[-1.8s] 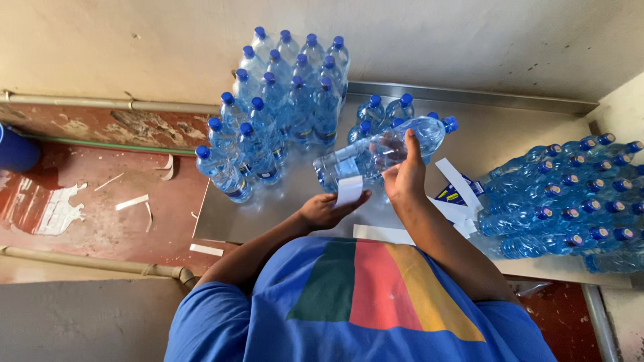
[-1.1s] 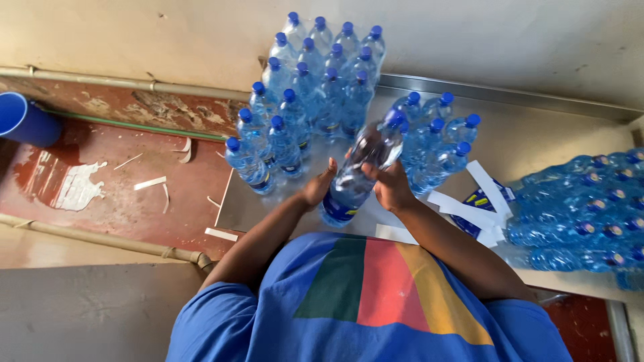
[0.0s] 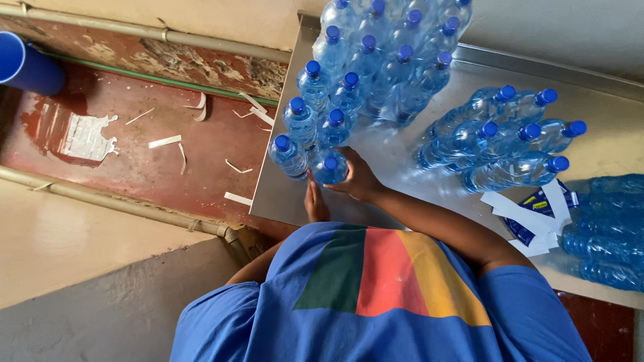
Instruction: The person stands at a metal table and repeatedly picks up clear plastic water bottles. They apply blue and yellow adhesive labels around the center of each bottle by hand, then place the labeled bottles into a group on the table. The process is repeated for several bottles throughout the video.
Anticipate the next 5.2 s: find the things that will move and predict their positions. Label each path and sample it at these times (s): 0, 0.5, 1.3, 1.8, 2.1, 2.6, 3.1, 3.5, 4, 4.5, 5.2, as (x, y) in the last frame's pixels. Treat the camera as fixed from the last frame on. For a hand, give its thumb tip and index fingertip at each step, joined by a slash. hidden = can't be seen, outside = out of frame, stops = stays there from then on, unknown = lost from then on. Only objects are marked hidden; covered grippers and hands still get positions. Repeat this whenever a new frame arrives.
blue and yellow bottle label: hidden hidden (537, 225) (562, 251) (550, 258) (597, 243) (556, 264) (561, 255) (591, 252) (591, 246) (524, 225)
white label backing strip: hidden hidden hidden hidden hidden hidden hidden hidden (562, 212) (553, 218) (517, 217)
left hand: (311, 176)/(305, 159) (366, 174)/(361, 173) (443, 199)/(443, 198) (463, 207)/(463, 207) (527, 214)/(525, 208) (597, 248)/(609, 237) (586, 250)/(580, 245) (589, 247)/(594, 241) (570, 285)/(570, 280) (586, 252)/(586, 247) (507, 228)/(512, 225)
right hand: (316, 188)/(325, 148) (409, 196)/(414, 199) (521, 222)/(545, 214) (541, 240)/(542, 238) (562, 231)/(569, 233) (586, 247)/(594, 239) (581, 249)/(582, 244) (578, 248)/(577, 245) (631, 250)/(627, 246) (590, 256)/(580, 241) (579, 239)/(567, 237)

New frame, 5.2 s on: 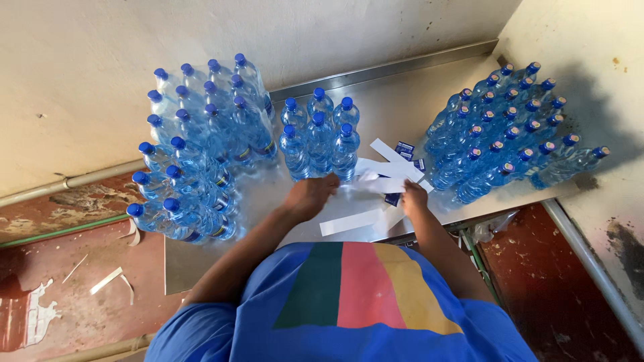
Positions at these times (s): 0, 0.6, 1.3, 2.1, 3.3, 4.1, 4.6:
clear water bottle with blue cap: (295, 153) (295, 153) (295, 153) (283, 189) (309, 141) (306, 141) (304, 147)
blue and yellow bottle label: (354, 185) (347, 185) (378, 181) (347, 204) (311, 201) stops
white label backing strip: (382, 185) (400, 163) (400, 163) (400, 163) hidden hidden hidden
left hand: (330, 191)/(337, 188) (312, 209)/(322, 206) (297, 198)/(300, 184) (291, 192)/(286, 183) (283, 142)/(298, 132) (280, 141)/(304, 129) (281, 154)/(306, 140)
right hand: (404, 176)/(398, 179) (374, 171)/(390, 163) (379, 188)/(381, 186) (382, 193)/(382, 191) (348, 187)/(352, 188) stops

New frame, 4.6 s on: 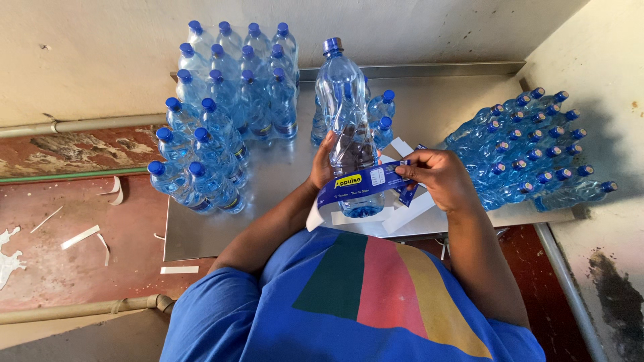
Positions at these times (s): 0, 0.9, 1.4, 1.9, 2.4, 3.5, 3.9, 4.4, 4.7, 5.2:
clear water bottle with blue cap: (348, 129) (357, 137) (387, 176) (419, 157) (377, 164) (251, 130) stops
blue and yellow bottle label: (359, 182) (352, 195) (365, 211) (376, 165) (347, 201) hidden hidden (266, 152) stops
blue and yellow bottle label: hidden hidden hidden hidden hidden hidden hidden (413, 208) (424, 185) (416, 191)
left hand: (332, 131)/(359, 121) (344, 145)/(370, 129) (383, 157)/(386, 165) (380, 228)/(387, 217) (342, 173)/(358, 183) (268, 167)/(274, 174) (312, 172)/(314, 177) (371, 180)/(371, 180) (420, 175)/(426, 166) (434, 169)/(440, 162)
right hand: (397, 173)/(399, 173) (386, 171)/(352, 164) (404, 159)/(393, 161) (451, 146)/(439, 147) (390, 155)/(390, 140) (226, 132)/(249, 96) (351, 174)/(360, 180) (418, 195)/(418, 197) (433, 188)/(435, 178) (432, 174)/(436, 172)

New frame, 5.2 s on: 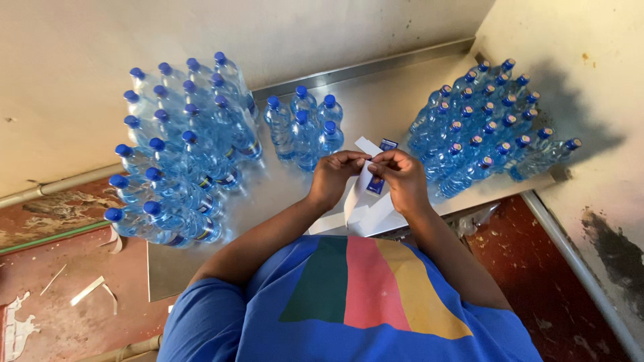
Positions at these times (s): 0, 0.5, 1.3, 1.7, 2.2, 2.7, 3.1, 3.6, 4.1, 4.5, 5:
clear water bottle with blue cap: (329, 143) (329, 143) (329, 143) (329, 143) (329, 143) (329, 143) (333, 145) (342, 168) (312, 145) (304, 154) (305, 156)
blue and yellow bottle label: (357, 189) (359, 174) (345, 202) (346, 181) (340, 182) (353, 165) (415, 191) (409, 205) (336, 211) (319, 207) (317, 211)
white label backing strip: hidden (372, 158) (375, 175) (376, 182) (386, 189) (382, 189) (382, 189) (382, 189) (382, 189) hidden hidden
left hand: (369, 165)/(373, 157) (350, 176)/(350, 174) (364, 176)/(365, 174) (354, 183)/(345, 191) (349, 166)/(348, 167) (335, 160)/(336, 166) (355, 152)/(316, 136) (342, 156)/(343, 154) (302, 147)/(323, 144) (289, 152)/(315, 143) (289, 157)/(317, 145)
right hand: (368, 170)/(374, 167) (380, 155)/(381, 156) (369, 167)/(360, 182) (403, 164)/(397, 174) (419, 169)/(436, 179) (369, 179)/(375, 175) (434, 193)/(436, 189) (445, 202)/(445, 203) (373, 199)/(376, 201) (356, 196)/(360, 198) (352, 197)/(355, 201)

